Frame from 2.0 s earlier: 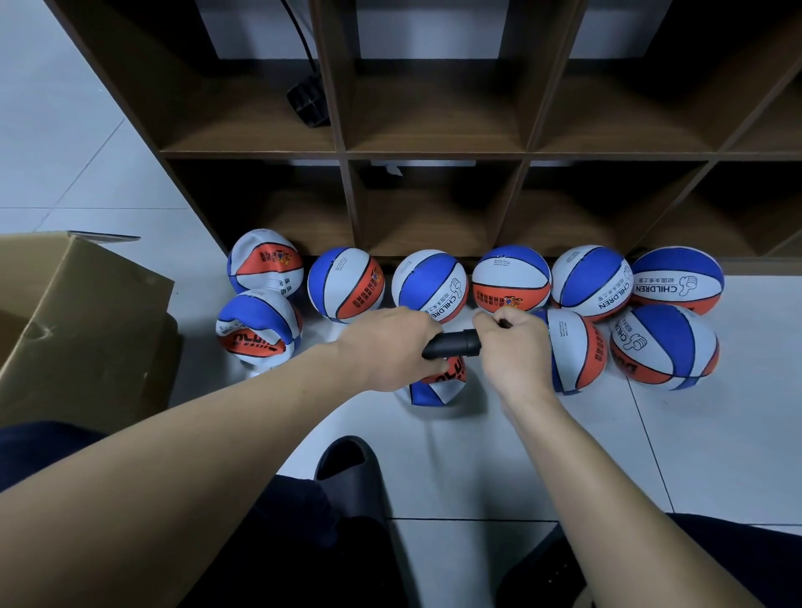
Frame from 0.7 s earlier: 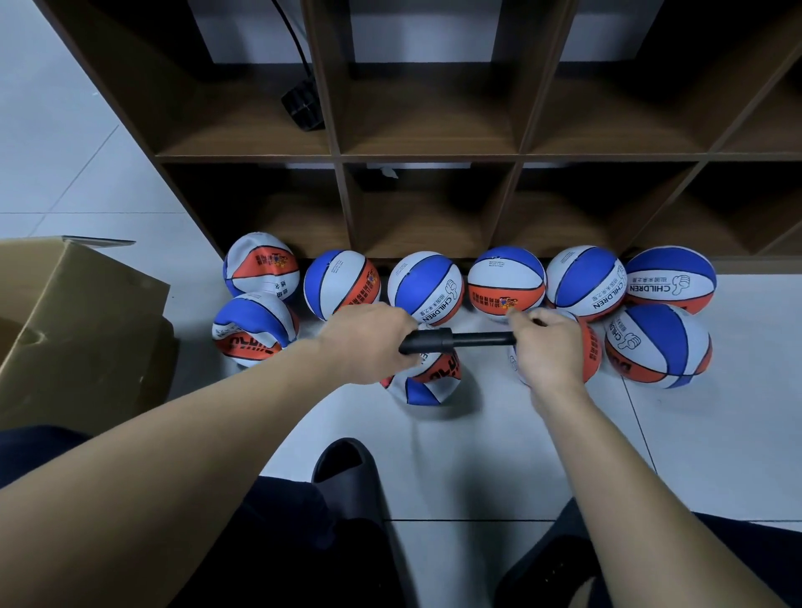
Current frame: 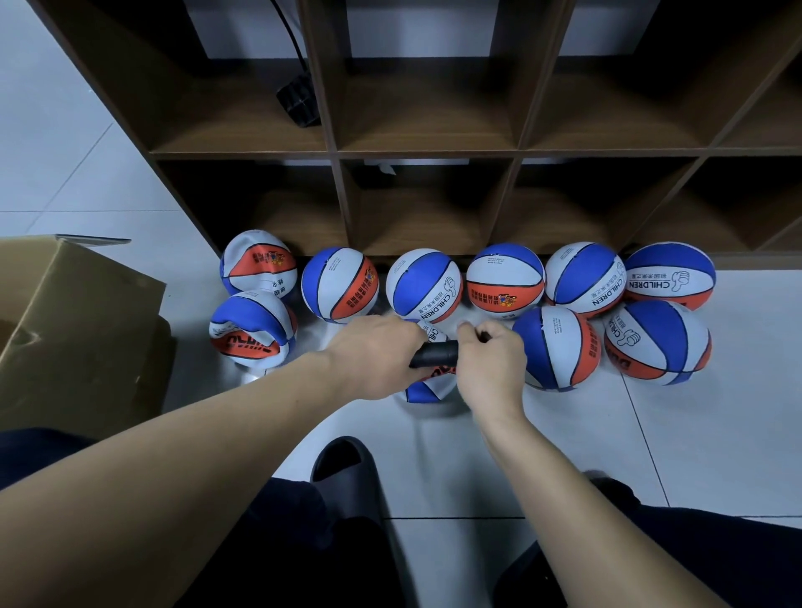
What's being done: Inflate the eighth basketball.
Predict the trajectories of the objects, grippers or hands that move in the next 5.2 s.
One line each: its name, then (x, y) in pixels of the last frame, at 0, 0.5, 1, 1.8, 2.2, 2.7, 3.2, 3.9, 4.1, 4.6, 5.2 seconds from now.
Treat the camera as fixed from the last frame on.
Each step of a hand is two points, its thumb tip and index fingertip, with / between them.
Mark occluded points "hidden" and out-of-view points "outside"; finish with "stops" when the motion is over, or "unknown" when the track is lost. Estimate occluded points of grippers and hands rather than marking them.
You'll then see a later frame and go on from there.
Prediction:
black hand pump: (432, 355) (431, 335) (435, 348) (441, 333) (434, 345) (440, 342) (431, 339) (436, 342) (432, 336) (434, 351) (433, 334)
left hand: (430, 360)/(404, 360) (402, 342)/(392, 342) (418, 354)/(402, 355) (411, 343)/(397, 342) (415, 349)/(399, 351) (429, 351)/(415, 350) (406, 343)/(392, 346) (419, 352)/(404, 349) (404, 344)/(387, 343) (422, 358)/(401, 356) (406, 346)/(389, 342)
right hand: (469, 326)/(473, 353) (520, 305)/(528, 334) (486, 325)/(494, 347) (530, 308)/(542, 334) (485, 320)/(491, 346) (470, 306)/(481, 338) (508, 306)/(513, 339) (482, 313)/(493, 341) (525, 309)/(536, 336) (474, 327)/(483, 351) (526, 310)/(545, 338)

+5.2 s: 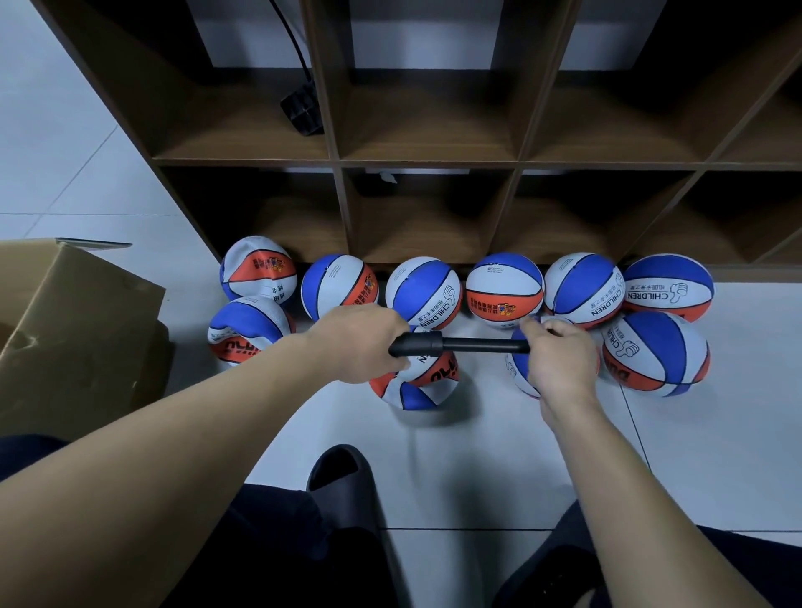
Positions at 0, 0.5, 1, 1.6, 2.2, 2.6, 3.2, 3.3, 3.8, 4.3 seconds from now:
black hand pump: (432, 343) (433, 357) (436, 357) (432, 359) (439, 348) (435, 356) (436, 363) (435, 357) (435, 359) (437, 366)
left hand: (406, 355)/(388, 351) (420, 366)/(399, 363) (421, 369)/(402, 364) (420, 365)/(399, 364) (416, 361)/(403, 357) (417, 366)/(398, 364) (428, 374)/(410, 368) (421, 369)/(403, 363) (417, 366)/(397, 364) (431, 379)/(410, 371)
right hand: (525, 320)/(544, 349) (475, 332)/(486, 358) (492, 331)/(497, 353) (483, 337)/(491, 359) (508, 317)/(516, 344) (504, 331)/(519, 355) (464, 332)/(472, 360) (481, 329)/(487, 355) (493, 337)/(503, 361) (466, 336)/(473, 363)

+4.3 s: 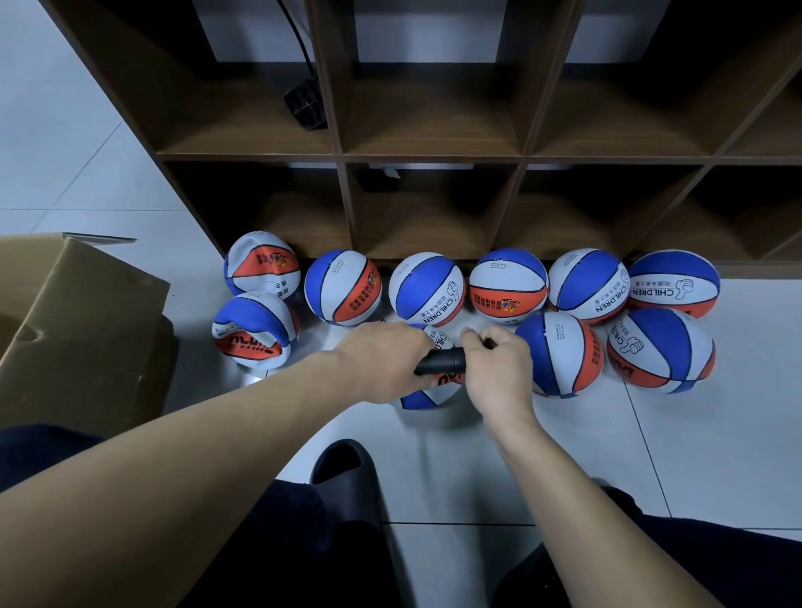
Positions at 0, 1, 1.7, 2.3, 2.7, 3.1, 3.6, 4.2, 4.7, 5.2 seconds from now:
black hand pump: (440, 361) (441, 362) (440, 351) (438, 360) (438, 340) (439, 351) (444, 355) (438, 354) (446, 356) (444, 344)
left hand: (434, 374)/(413, 366) (436, 371)/(411, 369) (398, 360)/(395, 360) (418, 366)/(410, 366) (397, 349)/(395, 349) (407, 356)/(403, 357) (420, 360)/(412, 362) (404, 355)/(398, 358) (425, 359)/(414, 361) (406, 349)/(401, 351)
right hand: (470, 331)/(476, 358) (474, 332)/(482, 359) (521, 326)/(532, 354) (469, 329)/(474, 360) (531, 315)/(544, 339) (494, 330)/(501, 354) (476, 328)/(483, 350) (491, 336)/(499, 356) (477, 329)/(482, 352) (517, 320)/(530, 347)

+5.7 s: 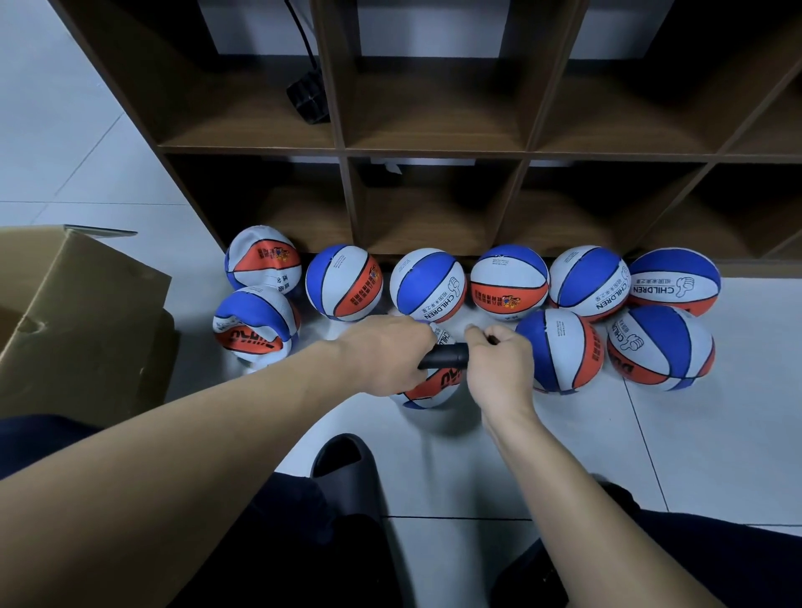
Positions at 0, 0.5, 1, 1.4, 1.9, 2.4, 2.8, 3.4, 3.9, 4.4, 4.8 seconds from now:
black hand pump: (442, 356) (442, 330) (441, 353) (441, 351) (440, 350) (442, 357) (442, 343) (437, 353) (435, 337) (437, 351) (442, 348)
left hand: (416, 359)/(412, 357) (401, 333)/(397, 337) (413, 353)/(407, 356) (413, 352)/(405, 353) (404, 353)/(398, 355) (423, 363)/(411, 362) (411, 347)/(399, 346) (432, 364)/(410, 358) (407, 346)/(390, 344) (422, 358)/(405, 354) (428, 359)/(414, 355)
right hand: (473, 330)/(481, 355) (533, 310)/(540, 329) (475, 328)/(487, 352) (488, 328)/(496, 351) (500, 331)/(513, 349) (470, 328)/(482, 355) (523, 326)/(539, 344) (467, 319)/(477, 350) (528, 312)/(535, 344) (480, 325)/(487, 352) (472, 317)/(484, 346)

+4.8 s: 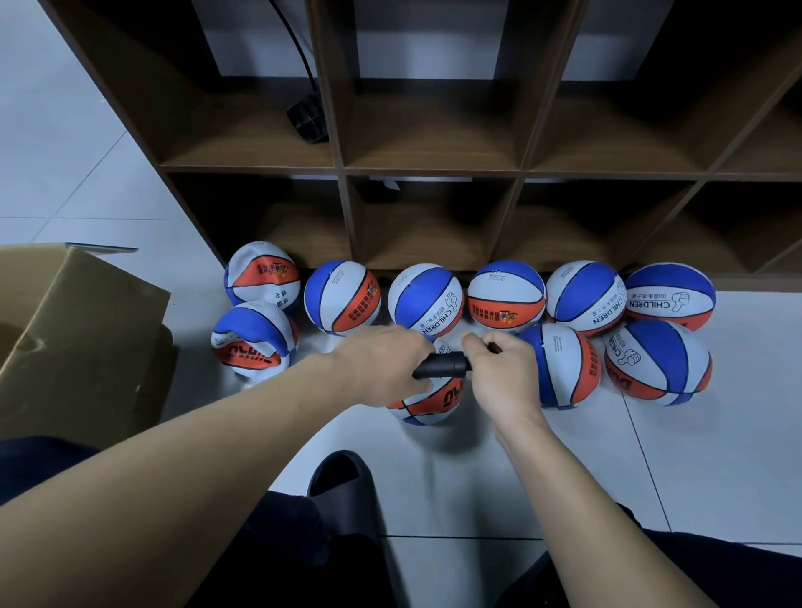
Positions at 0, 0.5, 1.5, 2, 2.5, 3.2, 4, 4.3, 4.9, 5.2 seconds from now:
left hand: (426, 376)/(411, 372) (414, 367)/(399, 368) (410, 361)/(400, 360) (419, 370)/(404, 370) (427, 376)/(412, 371) (419, 370)/(407, 370) (410, 360)/(398, 359) (417, 367)/(405, 367) (424, 379)/(406, 376) (405, 364)/(394, 361)
right hand: (469, 334)/(480, 363) (511, 341)/(522, 367) (529, 329)/(547, 357) (485, 339)/(488, 367) (471, 337)/(480, 364) (493, 338)/(498, 365) (532, 324)/(539, 351) (507, 334)/(515, 362) (462, 342)/(468, 374) (518, 330)/(532, 363)

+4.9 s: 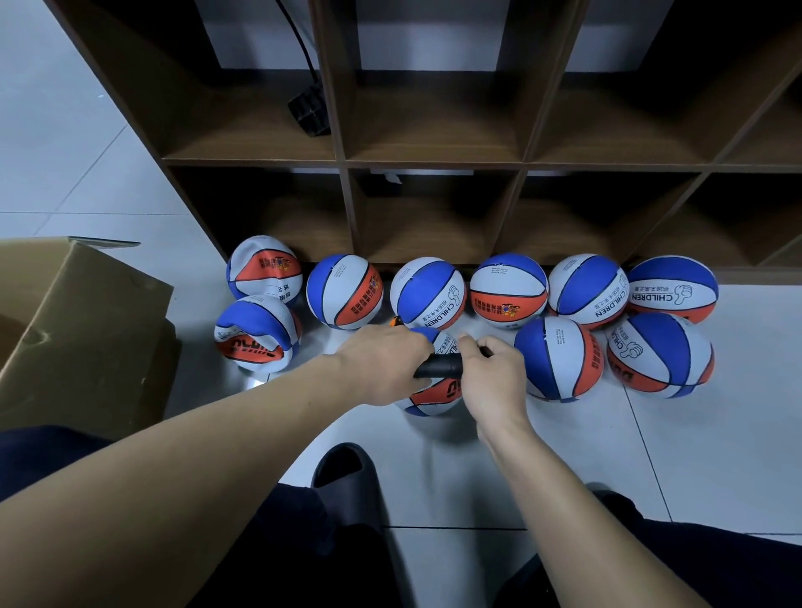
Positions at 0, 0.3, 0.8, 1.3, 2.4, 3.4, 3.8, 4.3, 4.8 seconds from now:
black hand pump: (437, 366) (435, 348) (434, 359) (440, 350) (436, 356) (435, 362) (440, 352) (439, 358) (435, 364)
left hand: (427, 371)/(409, 368) (408, 356)/(398, 354) (417, 364)/(406, 363) (424, 359)/(417, 355) (428, 369)/(412, 365) (427, 368)/(413, 366) (421, 365)/(409, 360) (426, 369)/(407, 366) (430, 376)/(414, 371)
right hand: (465, 334)/(471, 366) (521, 322)/(535, 355) (476, 333)/(481, 362) (489, 319)/(494, 347) (466, 325)/(470, 354) (472, 329)/(471, 360) (506, 317)/(509, 347) (510, 319)/(505, 351) (466, 328)/(463, 359)

